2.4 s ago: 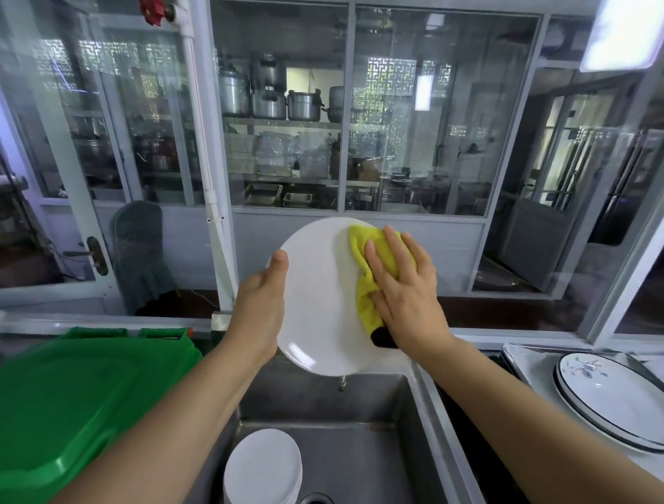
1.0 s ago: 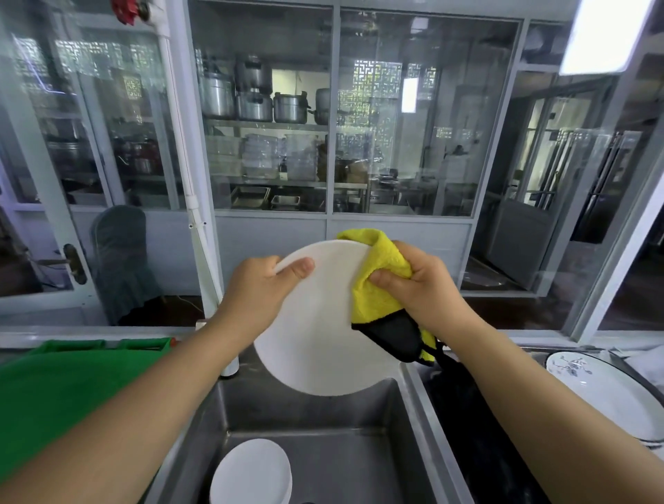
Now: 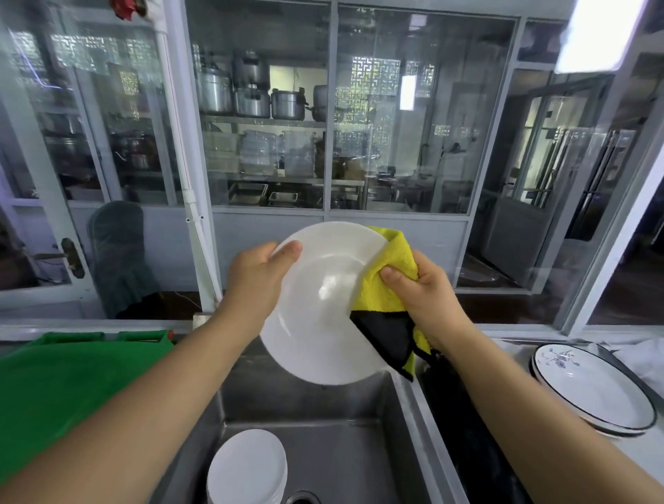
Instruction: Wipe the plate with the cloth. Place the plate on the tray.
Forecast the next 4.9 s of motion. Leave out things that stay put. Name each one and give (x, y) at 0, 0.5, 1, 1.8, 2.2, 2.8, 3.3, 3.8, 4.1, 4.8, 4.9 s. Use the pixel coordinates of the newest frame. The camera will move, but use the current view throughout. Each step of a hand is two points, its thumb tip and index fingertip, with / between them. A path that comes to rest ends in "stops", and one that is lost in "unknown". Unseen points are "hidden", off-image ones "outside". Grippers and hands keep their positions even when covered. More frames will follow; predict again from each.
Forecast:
yellow and black cloth: (388, 301) (380, 317) (340, 336) (310, 311) (323, 294) (286, 302) (384, 405) outside outside outside outside
small white plate: (331, 302) (351, 273) (330, 285) (300, 296) (276, 310) (240, 323) (356, 339) (656, 430) outside outside outside
left hand: (297, 238)/(300, 266) (298, 276)/(298, 283) (292, 260)/(299, 269) (262, 260)/(270, 264) (250, 268)/(260, 275) (232, 285)/(239, 288) (325, 298)/(336, 301) (601, 392)/(610, 405) outside outside outside
right hand: (380, 267)/(377, 257) (389, 294)/(404, 269) (331, 342)/(317, 328) (303, 317)/(286, 291) (328, 327)/(315, 276) (284, 348)/(280, 278) (389, 395)/(384, 368) outside outside outside outside

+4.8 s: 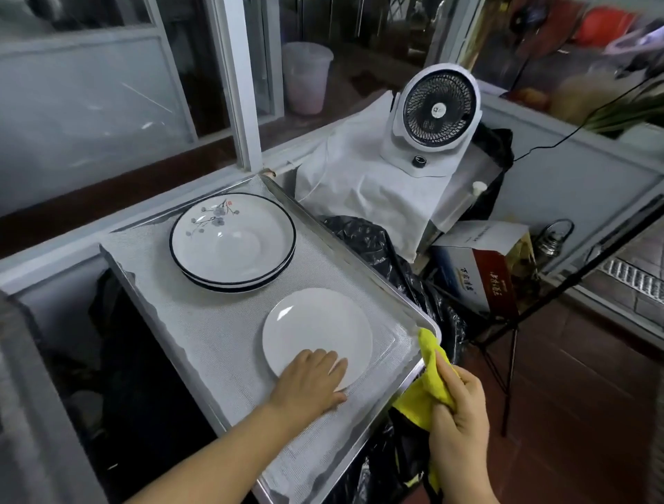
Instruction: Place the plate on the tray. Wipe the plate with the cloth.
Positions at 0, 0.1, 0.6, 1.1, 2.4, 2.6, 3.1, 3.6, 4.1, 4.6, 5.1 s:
yellow and black cloth: (424, 395) (418, 393) (259, 384) outside outside outside outside outside hidden hidden hidden
small white plate: (317, 338) (317, 336) (290, 349) hidden hidden hidden hidden hidden hidden hidden hidden
left hand: (337, 428)/(337, 384) (338, 426)/(336, 384) (193, 410)/(191, 417) outside outside outside outside unknown
right hand: (438, 408)/(430, 350) (431, 401)/(423, 348) (278, 373)/(246, 328) outside outside outside outside unknown

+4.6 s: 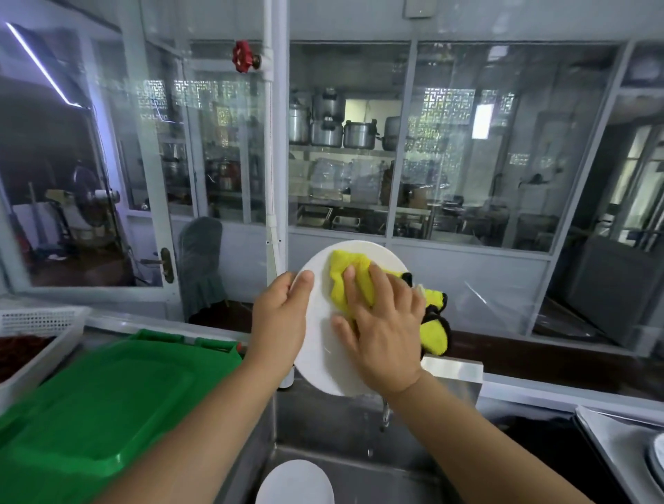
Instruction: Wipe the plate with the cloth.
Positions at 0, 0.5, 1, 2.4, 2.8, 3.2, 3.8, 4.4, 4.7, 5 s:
yellow and black cloth: (373, 291) (380, 300) (367, 323) (434, 362) (434, 352) (413, 368) (433, 354) (406, 311) (380, 353) (387, 331)
small white plate: (351, 318) (340, 316) (354, 330) (360, 362) (358, 347) (362, 305) (367, 322) (374, 328) (363, 323) (363, 332)
left hand: (306, 271)/(310, 296) (293, 266)/(303, 287) (290, 269)/(307, 302) (346, 309)/(343, 311) (344, 286)/(328, 314) (302, 300)/(319, 299) (322, 274)/(334, 294) (324, 292)/(336, 303) (307, 280)/(327, 296) (312, 285)/(329, 304)
right hand: (338, 311)/(350, 270) (385, 321)/(376, 294) (327, 344)/(321, 300) (401, 319)/(396, 304) (408, 311)/(409, 298) (414, 323)/(421, 314) (428, 315)/(435, 307) (372, 318)/(392, 278) (348, 378)/(333, 341) (398, 349)/(382, 320)

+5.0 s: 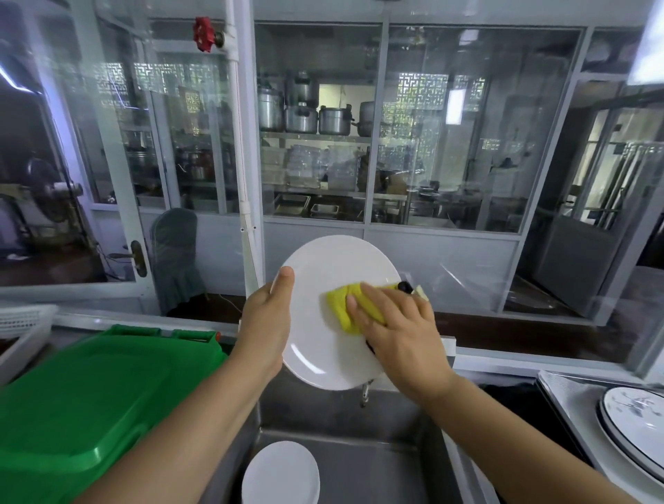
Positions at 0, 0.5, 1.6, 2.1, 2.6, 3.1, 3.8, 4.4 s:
yellow and black cloth: (358, 307) (349, 305) (397, 330) (350, 344) (357, 290) (370, 289) (335, 266) (305, 343)
small white plate: (338, 312) (335, 301) (357, 297) (349, 303) (350, 312) (342, 323) (321, 333) (254, 303)
left hand: (283, 265)/(300, 283) (273, 261)/(291, 276) (327, 279)/(325, 285) (315, 283)/(321, 289) (315, 276)/(326, 286) (308, 281)/(319, 292) (302, 288)/(308, 302) (213, 278)/(230, 278)
right hand: (368, 322)/(353, 296) (357, 337)/(351, 296) (395, 303)/(390, 283) (336, 353)/(344, 324) (339, 305)/(350, 270) (373, 300)/(368, 278) (335, 277)/(324, 252) (305, 352)/(305, 312)

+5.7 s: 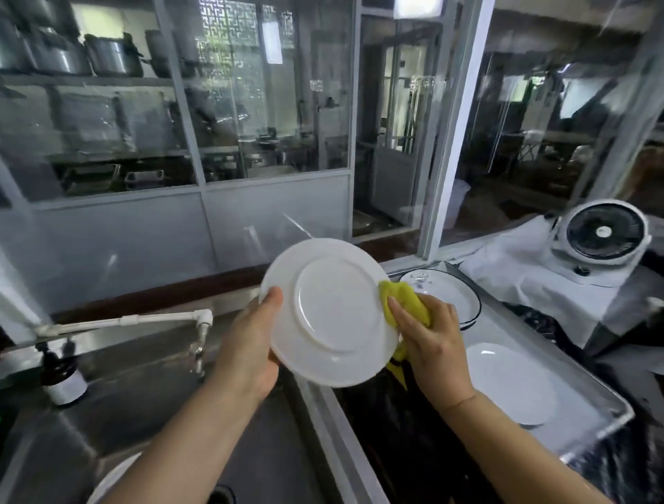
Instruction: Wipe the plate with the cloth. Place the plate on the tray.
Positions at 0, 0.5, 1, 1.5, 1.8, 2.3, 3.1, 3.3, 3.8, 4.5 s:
yellow and black cloth: (402, 317) (611, 378) (655, 405) (639, 408) (625, 409) (550, 358) (214, 429) (192, 450) (190, 453) (203, 447)
small white plate: (329, 312) (519, 316) (534, 351) (524, 365) (522, 363) (523, 352) hidden hidden hidden hidden
small white plate: (112, 481) (112, 481) (112, 481) (112, 481) (112, 481) (112, 481) (112, 481) (112, 481) (122, 492) (125, 481)
left hand: (277, 287)/(285, 285) (499, 329)/(491, 339) (519, 393)/(524, 384) (535, 442)/(517, 406) (537, 431)/(519, 399) (476, 371)/(469, 373) outside outside outside outside
right hand: (401, 319)/(391, 295) (606, 357)/(607, 330) (652, 388)/(654, 361) (642, 392)/(643, 367) (627, 395)/(628, 370) (547, 344)/(547, 320) (210, 424)/(202, 406) (190, 445)/(181, 428) (188, 449)/(183, 434) (201, 444)/(194, 427)

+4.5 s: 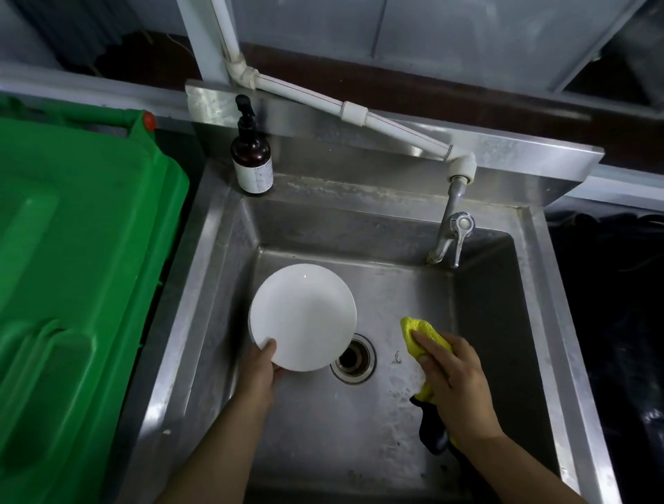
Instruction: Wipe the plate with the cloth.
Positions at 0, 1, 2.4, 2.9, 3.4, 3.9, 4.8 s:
yellow and black cloth: (426, 369) outside hidden hidden hidden hidden hidden
small white plate: (303, 317) (612, 386) hidden hidden hidden hidden hidden
right hand: (422, 360)/(416, 333) outside unknown

